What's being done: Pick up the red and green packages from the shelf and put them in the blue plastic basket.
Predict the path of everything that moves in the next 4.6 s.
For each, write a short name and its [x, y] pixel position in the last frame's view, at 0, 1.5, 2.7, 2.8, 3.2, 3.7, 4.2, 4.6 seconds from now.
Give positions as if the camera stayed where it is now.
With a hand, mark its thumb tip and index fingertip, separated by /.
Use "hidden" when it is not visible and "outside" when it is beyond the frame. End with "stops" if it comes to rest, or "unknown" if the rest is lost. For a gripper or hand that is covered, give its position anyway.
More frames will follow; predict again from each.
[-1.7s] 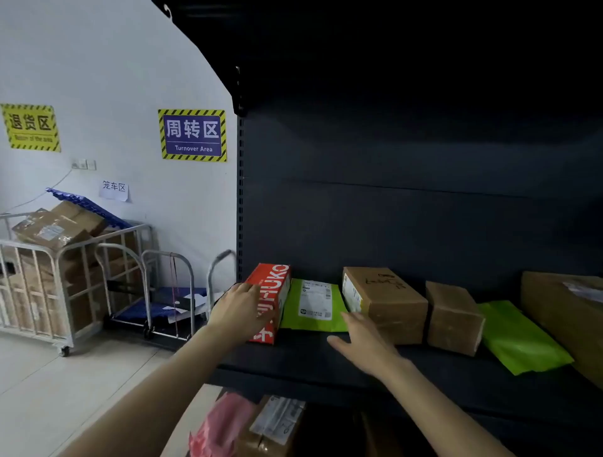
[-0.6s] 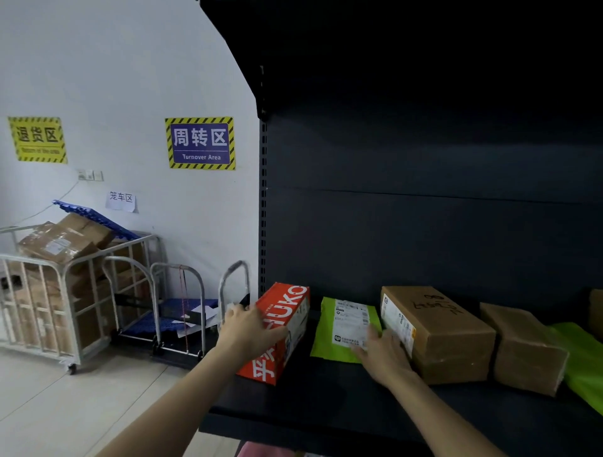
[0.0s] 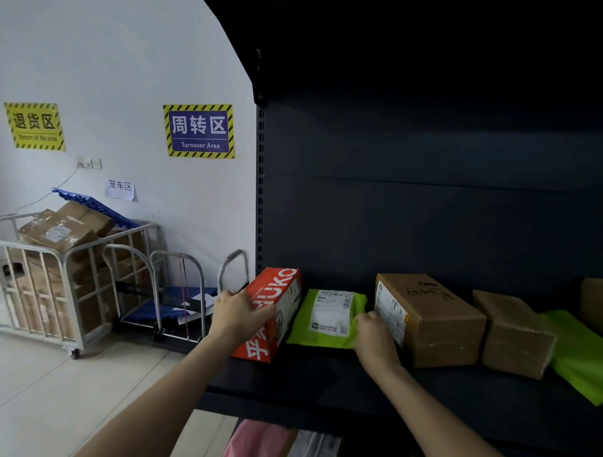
red cardboard box: [270, 311] [265, 290] [360, 286] [362, 283] [380, 288] [374, 306] [363, 301] [349, 289]
green mailer bag: [327, 318] [325, 337] [339, 344] stops
medium brown cardboard box: [430, 318] [430, 318] [426, 309] [429, 309] [450, 325] [460, 335] [435, 335] [426, 329]
left hand: [272, 303]/[255, 299] [250, 301]/[238, 291] [341, 309]/[344, 302] [348, 312]/[353, 299] [364, 317]/[363, 293] [366, 327]/[356, 308] [358, 309]/[343, 297] [338, 301]/[331, 289]
right hand: [364, 325]/[355, 319] [358, 330]/[355, 331] [453, 308]/[451, 309] [457, 319]/[451, 310] [469, 347]/[474, 319] [458, 339]/[460, 306] [436, 306]/[441, 293] [438, 304]/[446, 292]

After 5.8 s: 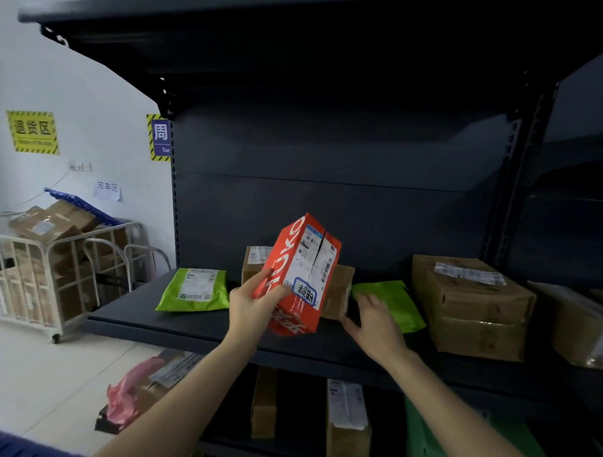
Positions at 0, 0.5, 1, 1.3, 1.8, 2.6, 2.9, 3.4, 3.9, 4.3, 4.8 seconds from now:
red cardboard box: [300, 274] [269, 270] [280, 278] [277, 278] [280, 278] [285, 284] [290, 286] [291, 290] [293, 283] [303, 284] [305, 300]
small brown cardboard box: [338, 291] [338, 291] [329, 287] [332, 287] [338, 290] [339, 316] [335, 319] [337, 320] [342, 305] [353, 306] [357, 317]
left hand: [289, 287]/[273, 266] [271, 283]/[248, 267] [268, 281]/[267, 283] [262, 279]/[265, 284] [267, 282]/[267, 285] [270, 294]/[273, 298] [276, 294]/[279, 299] [278, 298]/[279, 300] [282, 306]/[284, 300] [292, 312]/[287, 284] [296, 331]/[283, 301]
right hand: [342, 313]/[350, 293] [336, 302]/[347, 281] [316, 279]/[333, 267] [308, 279]/[333, 273] [321, 312]/[340, 287] [314, 332]/[317, 308] [337, 327]/[346, 300] [345, 307]/[367, 297] [350, 318]/[356, 298] [359, 334]/[374, 301] [369, 349]/[383, 312]

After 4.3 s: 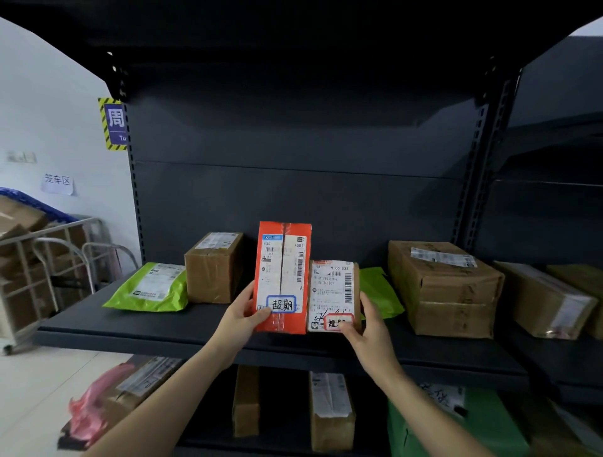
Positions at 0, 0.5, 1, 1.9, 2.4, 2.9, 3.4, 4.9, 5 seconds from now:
red cardboard box: [283, 277] [285, 293] [246, 304] outside hidden hidden outside outside outside
small brown cardboard box: [334, 296] [342, 310] [313, 317] outside outside outside outside outside outside
left hand: [272, 306]/[266, 278] [277, 327]/[262, 296] [249, 347]/[223, 308] outside unknown
right hand: [342, 324]/[355, 289] [352, 339]/[365, 300] [315, 343]/[335, 304] outside outside outside outside outside outside

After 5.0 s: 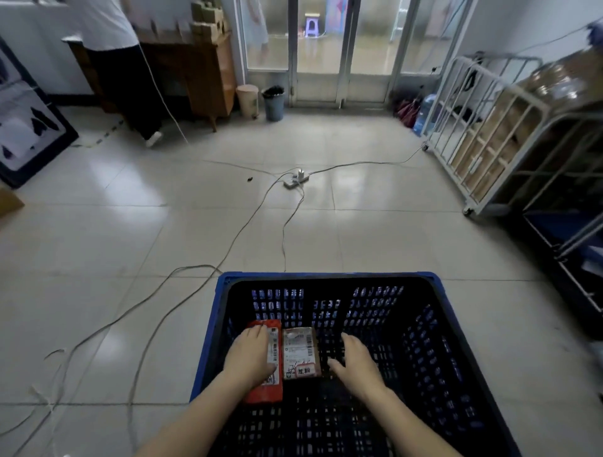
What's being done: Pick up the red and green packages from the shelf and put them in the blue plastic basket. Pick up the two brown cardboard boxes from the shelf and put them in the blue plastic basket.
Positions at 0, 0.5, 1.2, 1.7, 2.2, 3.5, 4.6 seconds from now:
left hand: [277, 360]/[266, 317] [285, 412]/[279, 342] outside unknown
right hand: [328, 354]/[343, 326] [371, 456]/[402, 392] unknown

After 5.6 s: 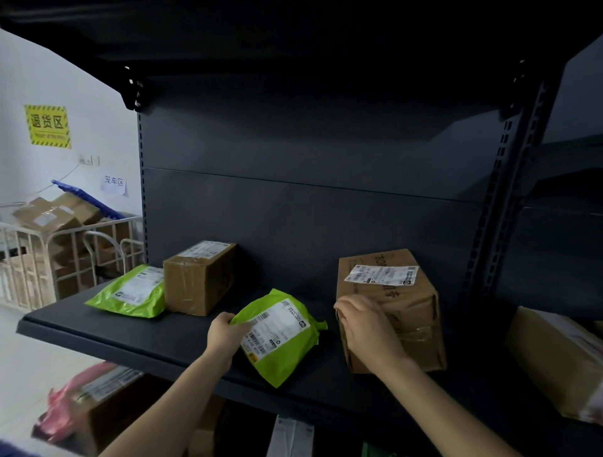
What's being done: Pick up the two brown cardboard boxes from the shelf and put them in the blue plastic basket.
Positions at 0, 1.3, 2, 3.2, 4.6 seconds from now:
green mailer bag: [277, 335] [259, 316] [268, 319] hidden hidden
large brown cardboard box: [390, 309] [347, 309] [342, 311] [331, 309] [331, 309]
left hand: [250, 326]/[245, 324] [233, 312]/[229, 309] [266, 304]/[255, 281] [561, 388]/[544, 338] outside/[555, 349]
right hand: [348, 341]/[334, 318] [302, 315]/[305, 298] [315, 334]/[325, 297] outside outside

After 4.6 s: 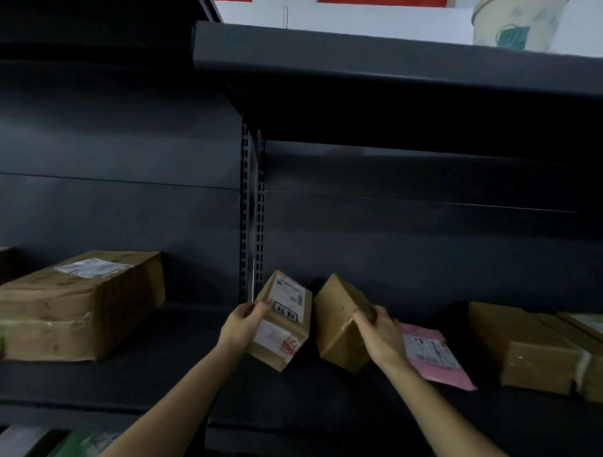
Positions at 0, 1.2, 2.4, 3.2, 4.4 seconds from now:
brown box with white tape: [280, 319] [285, 330] [267, 319] [271, 308] [251, 324]
olive-brown cardboard box: [343, 321] [352, 331] [344, 326] [336, 309] [325, 319]
left hand: [274, 300]/[263, 310] [268, 320]/[272, 330] [254, 321]/[254, 313] [252, 319]/[260, 308] [230, 354]/[232, 341]
right hand: [354, 309]/[366, 304] [327, 325]/[358, 315] [350, 299]/[367, 298] [352, 316]/[358, 312] [352, 359]/[360, 331]

